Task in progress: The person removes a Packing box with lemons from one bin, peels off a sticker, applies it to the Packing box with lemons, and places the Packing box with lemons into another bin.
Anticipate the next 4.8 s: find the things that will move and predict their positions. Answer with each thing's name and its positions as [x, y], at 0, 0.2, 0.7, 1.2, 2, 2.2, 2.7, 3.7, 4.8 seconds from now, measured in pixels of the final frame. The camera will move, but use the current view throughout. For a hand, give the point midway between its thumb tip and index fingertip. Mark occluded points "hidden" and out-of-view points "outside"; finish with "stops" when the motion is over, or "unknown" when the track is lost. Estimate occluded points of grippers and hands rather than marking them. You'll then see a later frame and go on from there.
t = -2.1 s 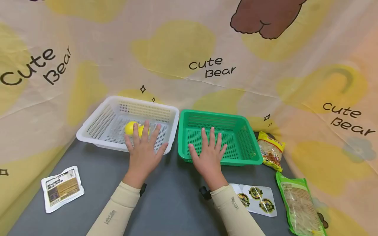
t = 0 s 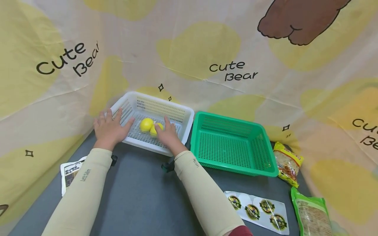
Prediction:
clear plastic box with two lemons: [152, 128] [152, 128] [152, 127] [152, 127] [154, 122] [155, 120] [159, 118] [189, 145] [188, 190]
right hand: [158, 119] [156, 120] [155, 121] [156, 121] [167, 115] [169, 115] [173, 113] [208, 145] [207, 192]

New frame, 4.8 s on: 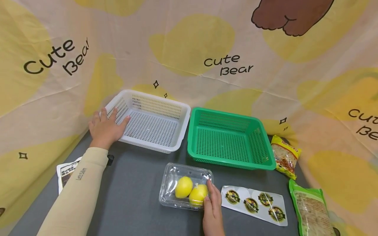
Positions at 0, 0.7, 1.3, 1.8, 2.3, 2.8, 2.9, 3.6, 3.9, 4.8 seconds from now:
right hand: [205, 189] [197, 188] [196, 188] [221, 187] [237, 190] [233, 192] [233, 192] [236, 193] [236, 193] [235, 196]

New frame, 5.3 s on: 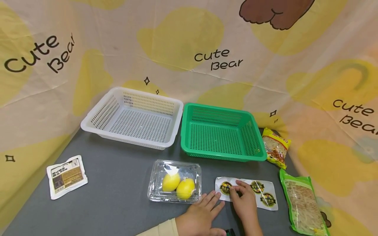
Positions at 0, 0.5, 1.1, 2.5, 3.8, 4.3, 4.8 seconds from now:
round black and gold sticker: [226, 188] [231, 186] [234, 182] [180, 179] stops
left hand: [223, 218] [223, 219] [226, 220] [176, 176] [171, 170] [167, 170] [163, 166]
right hand: [230, 189] [234, 187] [237, 183] [180, 178] [181, 177] [180, 177] [183, 175]

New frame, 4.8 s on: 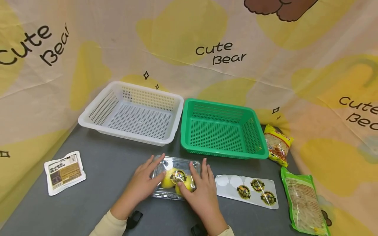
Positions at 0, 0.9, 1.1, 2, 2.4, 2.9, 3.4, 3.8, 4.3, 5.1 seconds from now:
clear plastic box with two lemons: [176, 178] [176, 178] [176, 178] [176, 178] [176, 178] [176, 179] [181, 181] [190, 164] [212, 132] [218, 130]
round black and gold sticker: [178, 176] [178, 176] [178, 176] [178, 176] [178, 176] [179, 177] [183, 178] [192, 162] [215, 130] [221, 126]
right hand: [182, 173] [190, 170] [203, 161] [253, 134] [252, 136] unknown

